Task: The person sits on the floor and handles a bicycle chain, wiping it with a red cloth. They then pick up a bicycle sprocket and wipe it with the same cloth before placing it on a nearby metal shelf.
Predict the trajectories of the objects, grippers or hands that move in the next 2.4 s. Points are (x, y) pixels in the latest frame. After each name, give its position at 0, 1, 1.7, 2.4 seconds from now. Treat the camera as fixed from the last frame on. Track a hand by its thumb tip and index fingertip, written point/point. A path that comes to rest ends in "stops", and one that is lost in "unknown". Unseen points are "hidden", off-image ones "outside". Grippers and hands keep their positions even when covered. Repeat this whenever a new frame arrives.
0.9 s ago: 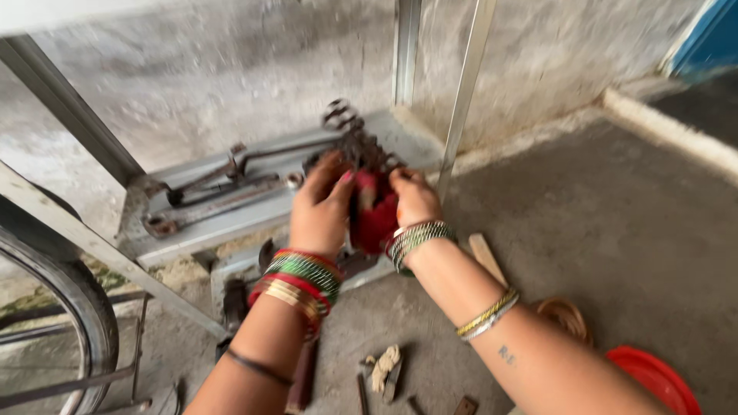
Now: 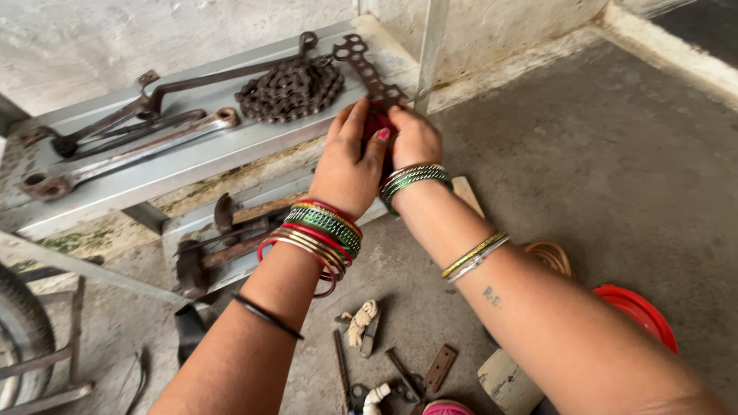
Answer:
red cloth: (378, 127) (349, 140) (353, 166) (350, 285)
left hand: (380, 134)/(361, 97) (353, 163)/(332, 120) (356, 171)/(348, 131) (342, 251)/(331, 210)
right hand: (396, 104)/(387, 101) (363, 126)/(379, 91) (360, 140)/(382, 97) (344, 220)/(360, 179)

